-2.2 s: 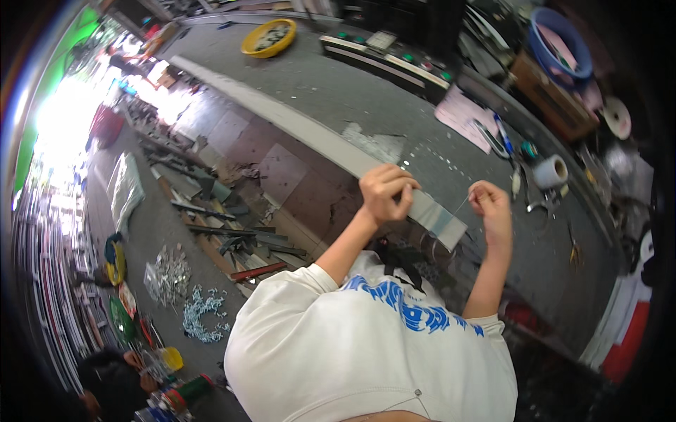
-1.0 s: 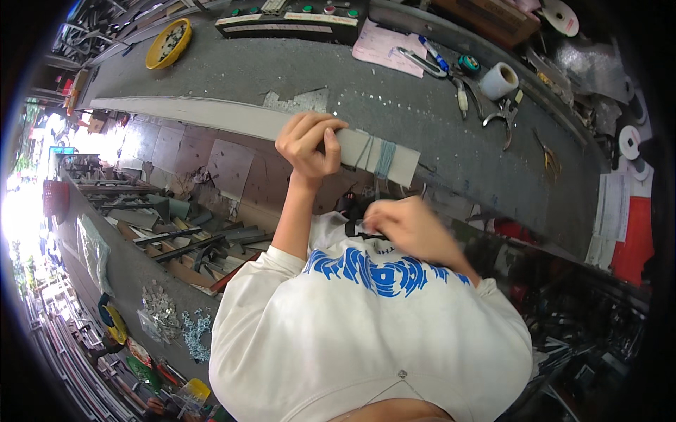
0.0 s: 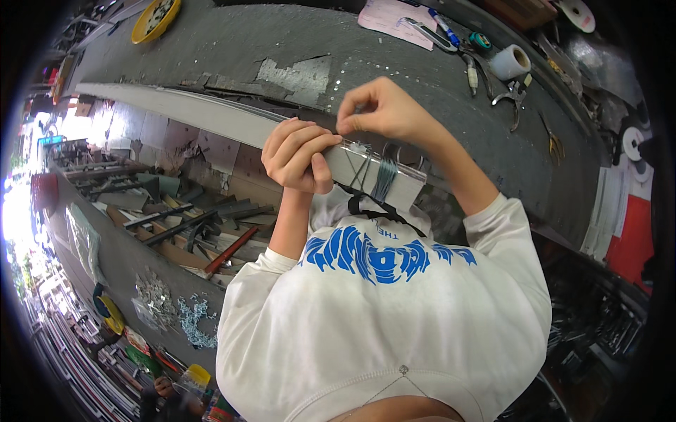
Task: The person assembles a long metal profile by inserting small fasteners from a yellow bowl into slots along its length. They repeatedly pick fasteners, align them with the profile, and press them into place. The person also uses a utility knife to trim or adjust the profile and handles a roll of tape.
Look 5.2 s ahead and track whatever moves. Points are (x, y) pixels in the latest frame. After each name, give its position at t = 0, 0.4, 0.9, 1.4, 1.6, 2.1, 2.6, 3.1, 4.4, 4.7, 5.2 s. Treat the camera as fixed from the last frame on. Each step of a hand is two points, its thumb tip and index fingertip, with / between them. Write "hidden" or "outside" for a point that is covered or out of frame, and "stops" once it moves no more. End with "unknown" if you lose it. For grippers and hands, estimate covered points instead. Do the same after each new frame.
long light gray metal profile: (241, 123) (242, 110) (256, 67) (256, 67) (254, 67) (263, 70) (210, 64) (211, 64) (219, 66) (178, 66) (165, 64)
thin blue-gray cord: (384, 178) (394, 165) (399, 100) (399, 100) (399, 100) (399, 100) (399, 100) (399, 100) hidden hidden hidden
thin blue-gray cord: hidden hidden hidden (372, 102) (373, 101) (304, 134) (220, 81) (222, 78) (220, 75) (194, 92) (137, 82)
left hand: (324, 150)/(334, 133) (333, 131)/(339, 118) (366, 93)/(358, 87) (368, 106)/(361, 108) (370, 101)/(364, 104) (285, 142)/(284, 154) (216, 79)/(214, 76) (218, 77)/(216, 76) (217, 77)/(215, 80) (188, 104)/(191, 112) (134, 83)/(135, 82)
right hand: (339, 131)/(340, 131) (386, 136)/(379, 142) (440, 110)/(441, 108) (378, 103)/(382, 82) (378, 102)/(380, 81) (369, 98)/(377, 78) (236, 81)/(235, 55) (237, 77)/(239, 53) (234, 75)/(239, 56) (206, 51)/(216, 34) (142, 80)/(139, 62)

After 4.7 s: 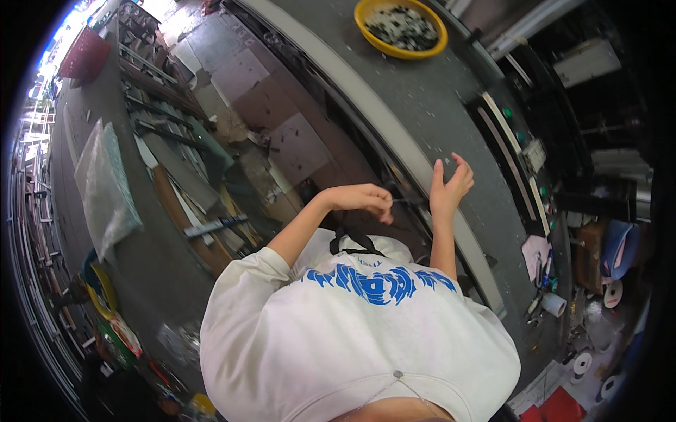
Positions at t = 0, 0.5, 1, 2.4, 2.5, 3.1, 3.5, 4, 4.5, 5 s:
long light gray metal profile: (389, 127) (360, 88) (362, 92) (360, 94) (361, 96) (282, 21) (274, 11) stops
thin blue-gray cord: (404, 202) (305, 63) (310, 59) (309, 59) (308, 60) (290, 71) (247, 20) (244, 4) stops
left hand: (389, 206)/(382, 215) (301, 59)/(301, 58) (305, 58)/(305, 55) (306, 55)/(304, 55) (305, 59)/(302, 59) (268, 62)/(263, 76) (244, 20)/(243, 27) (240, 4)/(243, 3) stops
right hand: (437, 162)/(456, 155) (313, 67)/(329, 44) (322, 67)/(330, 49) (319, 64)/(329, 52) (319, 65)/(328, 52) (317, 42)/(330, 29) (242, 8)/outside (249, 6)/outside stops

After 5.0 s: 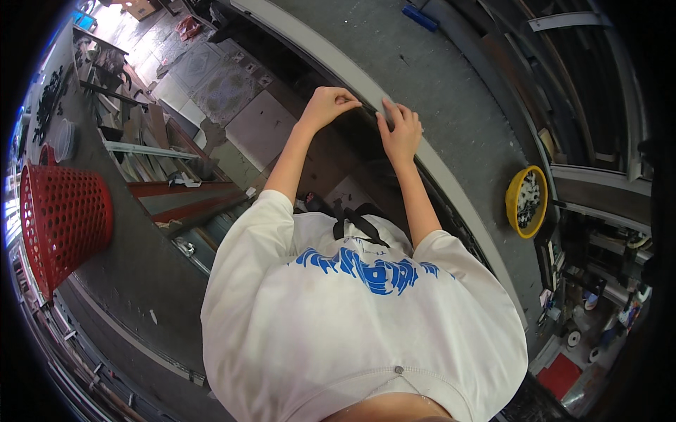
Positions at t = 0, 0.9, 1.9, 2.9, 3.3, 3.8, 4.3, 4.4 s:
long light gray metal profile: (429, 158) (429, 158) (324, 56) (334, 59) (334, 60) (336, 63) (342, 64) (342, 65)
thin blue-gray cord: (363, 107) (369, 106) (253, 21) (262, 18) (266, 25) (263, 24) stops
left hand: (358, 104)/(352, 100) (362, 101)/(351, 100) (247, 23)/(247, 20) (256, 17)/(255, 16) (257, 26)/(256, 26) (257, 23)/(258, 23) (258, 20)/(258, 19) (259, 18)/(259, 17)
right hand: (379, 115)/(386, 99) (382, 115)/(389, 101) (259, 28)/(270, 4) (272, 26)/(275, 6) stops

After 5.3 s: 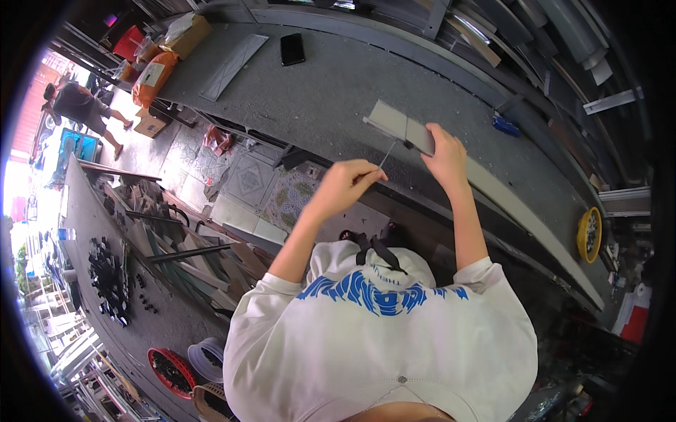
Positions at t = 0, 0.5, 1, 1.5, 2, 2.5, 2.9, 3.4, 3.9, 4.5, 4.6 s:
long light gray metal profile: (505, 197) (506, 179) (514, 144) (510, 167) (502, 192) (512, 198) (511, 214) (511, 207) (523, 203) (527, 204) (516, 198)
thin blue-gray cord: (391, 150) (407, 154) (304, 159) (427, 116) (400, 149) (381, 134) (379, 150) (383, 144) (390, 132) stops
left hand: (378, 176)/(379, 175) (399, 202)/(402, 215) (99, 217)/(106, 222) (400, 129)/(400, 138) (385, 178)/(380, 183) (384, 175)/(380, 181) (405, 152)/(394, 163) (406, 147)/(400, 158) (410, 163)/(399, 172) (400, 156)/(392, 169) (383, 156)/(371, 163)
right hand: (424, 152)/(427, 128) (438, 151)/(442, 121) (455, 119)/(459, 90) (445, 142)/(450, 112) (430, 167)/(432, 141) (423, 158)/(425, 136) (419, 177)/(421, 151) (427, 168)/(430, 143) (431, 162)/(434, 139) (422, 160)/(422, 137) (421, 160)/(422, 138)

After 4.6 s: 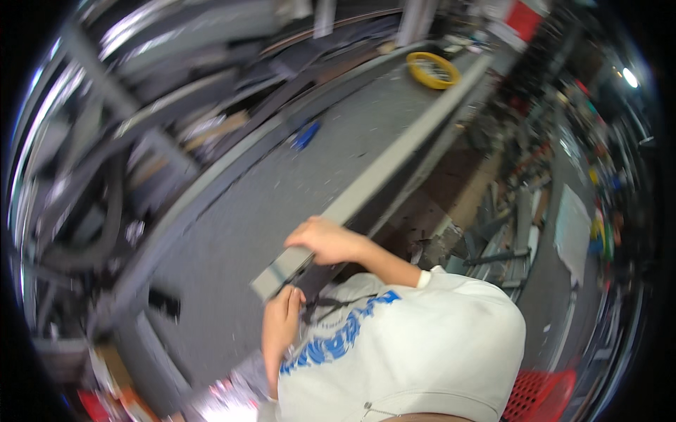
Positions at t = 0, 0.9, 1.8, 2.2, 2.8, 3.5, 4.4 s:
long light gray metal profile: (378, 172) (368, 183) (374, 186) (377, 201) (360, 186) (386, 194) (381, 195)
thin blue-gray cord: (278, 272) (292, 248) (296, 251) (304, 259) (288, 259) (306, 276) (305, 279)
left hand: (296, 293)/(298, 302) (318, 281)/(324, 282) (315, 270)/(316, 273) (304, 269)/(310, 269) (312, 278)/(317, 282) (265, 260)/(274, 267) (265, 262)/(273, 269)
right hand: (310, 255)/(290, 247) (316, 240)/(297, 228) (323, 247)/(304, 233) (334, 256)/(318, 241) (314, 248)/(299, 236) (343, 263)/(325, 253) (337, 267)/(322, 253)

